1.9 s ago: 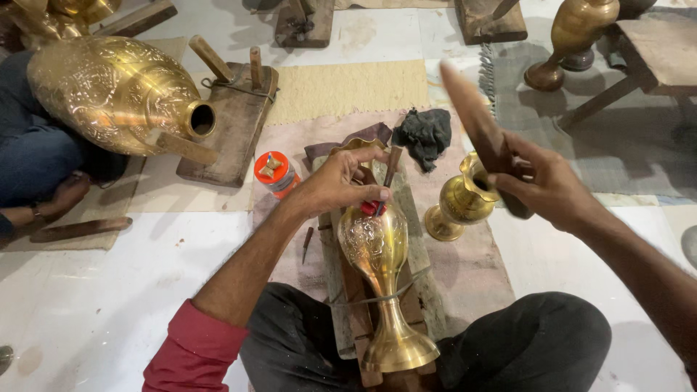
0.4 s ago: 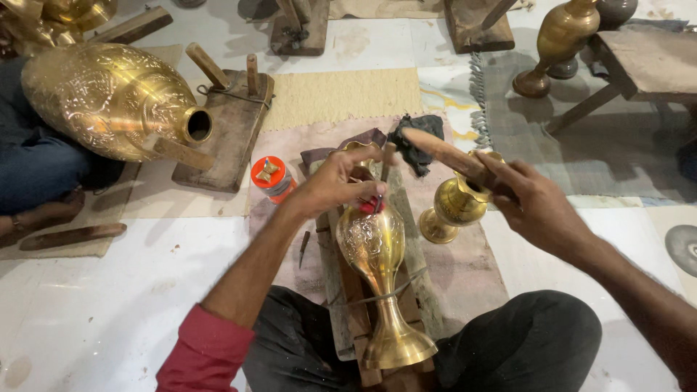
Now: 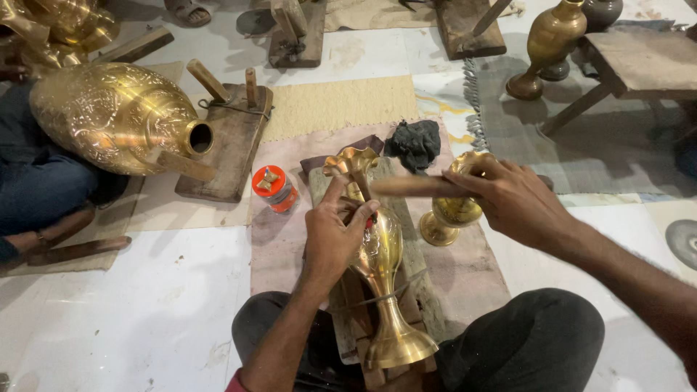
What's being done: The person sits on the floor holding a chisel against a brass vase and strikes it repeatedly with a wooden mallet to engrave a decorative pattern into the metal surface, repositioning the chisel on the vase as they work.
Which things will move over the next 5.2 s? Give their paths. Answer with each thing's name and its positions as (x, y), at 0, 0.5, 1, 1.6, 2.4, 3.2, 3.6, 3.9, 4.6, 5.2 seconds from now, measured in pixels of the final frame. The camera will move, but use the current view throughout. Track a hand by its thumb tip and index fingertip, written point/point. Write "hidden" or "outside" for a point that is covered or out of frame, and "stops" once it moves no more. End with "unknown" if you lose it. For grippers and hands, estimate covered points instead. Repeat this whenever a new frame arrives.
wooden stick mallet: (441, 186) (424, 145) (423, 121) (432, 139) (438, 145) (436, 175) (425, 160) (381, 116) (392, 135) (386, 115)
small metal chisel: (365, 191) (364, 183) (364, 181) (368, 183) (370, 182) (350, 189) stops
left hand: (375, 205)/(362, 178) (373, 200)/(360, 174) (377, 198)/(358, 169) (377, 200)/(365, 174) (377, 200)/(369, 174) (367, 198)/(343, 180) (367, 203)/(346, 184) (365, 201)/(344, 183) (365, 201)/(340, 184) (365, 200)/(345, 181)
right hand: (471, 196)/(443, 174) (464, 165)/(432, 129) (470, 138)/(438, 100) (478, 152)/(448, 116) (483, 161)/(462, 124) (476, 188)/(442, 166) (463, 162)/(418, 142) (447, 123)/(392, 103) (465, 124)/(402, 99) (468, 127)/(409, 103)

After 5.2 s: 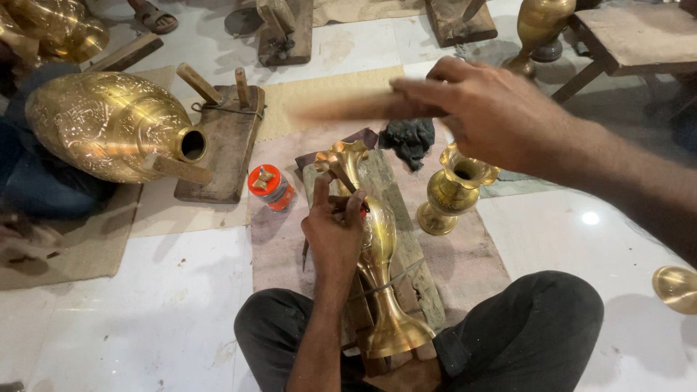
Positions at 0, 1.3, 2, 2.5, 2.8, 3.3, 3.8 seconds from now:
wooden stick mallet: (376, 107) (412, 152) (430, 160) (423, 144) (437, 161) (439, 190) (450, 141)
small metal chisel: (345, 182) (343, 181) (364, 202) (369, 201) (365, 201) (371, 206) (371, 204)
left hand: (361, 194)/(340, 176) (354, 188)/(334, 165) (373, 219)/(362, 182) (373, 220)/(367, 184) (373, 217)/(360, 180) (380, 225)/(367, 185) (378, 220)/(364, 185)
right hand: (459, 114)/(398, 94) (463, 168)/(437, 143) (465, 197)/(446, 153) (468, 174)/(447, 131) (481, 189)/(457, 155) (482, 198)/(446, 175) (484, 182)/(458, 153)

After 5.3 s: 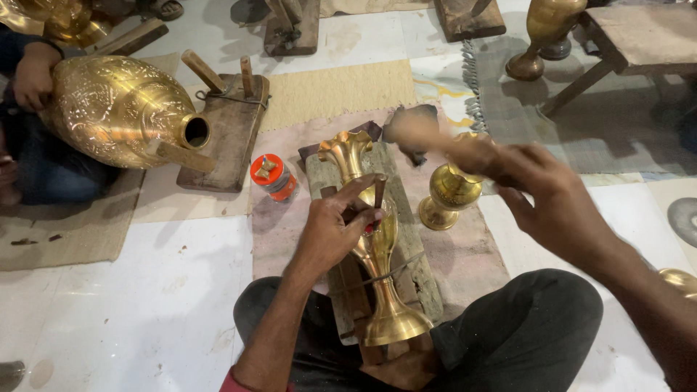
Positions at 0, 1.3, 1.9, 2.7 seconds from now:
wooden stick mallet: (463, 152) (455, 297) (444, 313) (466, 286)
small metal chisel: (379, 196) (343, 263) (353, 268) (331, 263)
left hand: (381, 214)/(378, 174) (358, 271)/(339, 249) (369, 271)/(357, 260) (351, 265)/(333, 247)
right hand: (498, 185)/(476, 150) (432, 332)/(433, 304) (429, 325)/(430, 303) (448, 319)/(457, 296)

